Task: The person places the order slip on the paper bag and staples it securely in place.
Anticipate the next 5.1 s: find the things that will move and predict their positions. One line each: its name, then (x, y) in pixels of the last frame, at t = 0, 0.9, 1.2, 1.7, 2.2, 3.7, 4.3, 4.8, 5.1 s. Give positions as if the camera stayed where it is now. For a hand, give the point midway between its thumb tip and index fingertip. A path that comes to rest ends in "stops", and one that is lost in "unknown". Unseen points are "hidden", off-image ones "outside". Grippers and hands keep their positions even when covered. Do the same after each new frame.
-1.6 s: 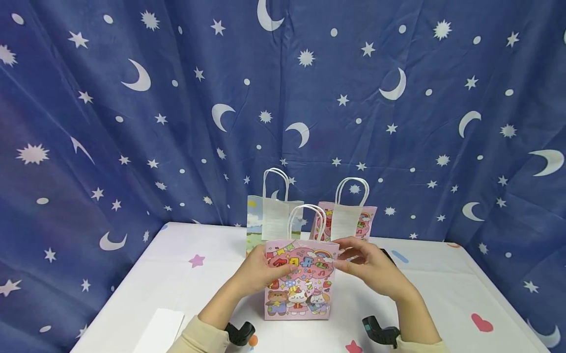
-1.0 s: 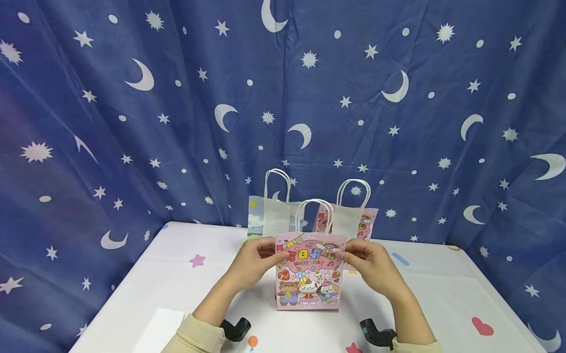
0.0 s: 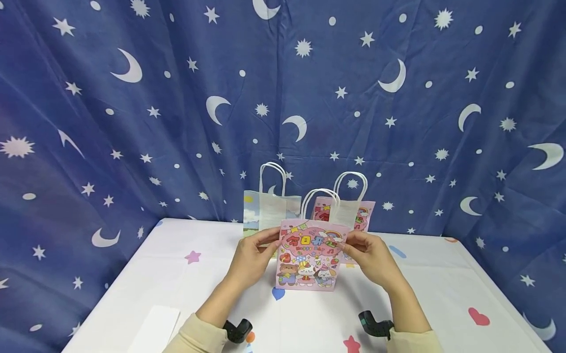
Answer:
left hand: (282, 236) (283, 236) (282, 236) (281, 235) (280, 234) (279, 235) (219, 266) (162, 318) (158, 318)
right hand: (339, 246) (339, 241) (340, 238) (343, 236) (345, 235) (339, 238) (335, 245) stops

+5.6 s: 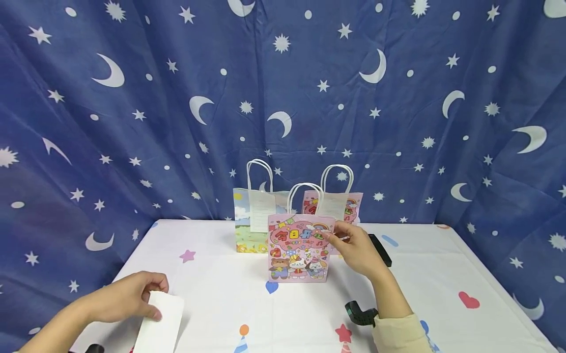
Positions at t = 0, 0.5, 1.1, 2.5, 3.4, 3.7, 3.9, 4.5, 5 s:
white order slip: (159, 326) (204, 303) (247, 269) (298, 240) (302, 240) (301, 239) stops
left hand: (162, 308) (195, 286) (238, 260) (288, 223) (291, 228) stops
right hand: (325, 239) (325, 239) (324, 239) (321, 238) (316, 236) (340, 224) (359, 220) (380, 243) (371, 248)

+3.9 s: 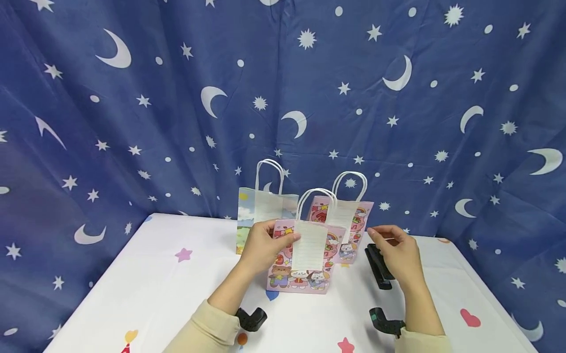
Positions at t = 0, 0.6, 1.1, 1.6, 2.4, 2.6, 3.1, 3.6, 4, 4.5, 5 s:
pink cartoon paper bag: (303, 258) (301, 258) (301, 258) (301, 259) (306, 262) (306, 264) (305, 265) (307, 268) stops
white order slip: (310, 246) (308, 246) (308, 247) (307, 248) (311, 251) (312, 253) (310, 253) (312, 256) stops
black stapler: (378, 266) (379, 266) (376, 265) (386, 251) (394, 216) (381, 223) (348, 228) (334, 230) (329, 231) stops
left hand: (297, 233) (296, 233) (296, 233) (297, 235) (300, 239) (301, 240) (301, 242) (303, 244) stops
right hand: (369, 229) (385, 253) (376, 258) (387, 244) (389, 216) (374, 224) (340, 233) (326, 236) stops

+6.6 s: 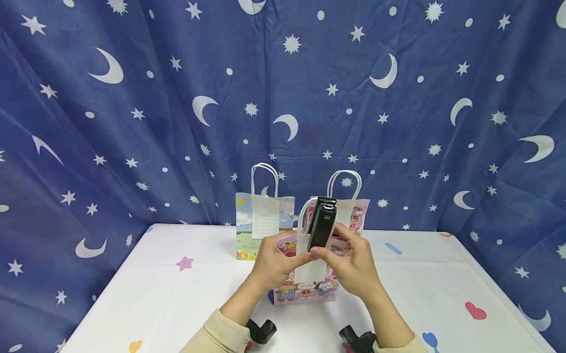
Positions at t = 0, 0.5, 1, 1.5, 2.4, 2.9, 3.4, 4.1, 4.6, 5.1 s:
black stapler: (322, 226) (322, 224) (322, 224) (325, 231) (358, 220) (374, 210) (394, 209) (390, 243) (383, 264) (382, 267)
right hand: (313, 238) (315, 237) (315, 238) (319, 240) (350, 224) (369, 213) (395, 203) (392, 237) (385, 253) (383, 258)

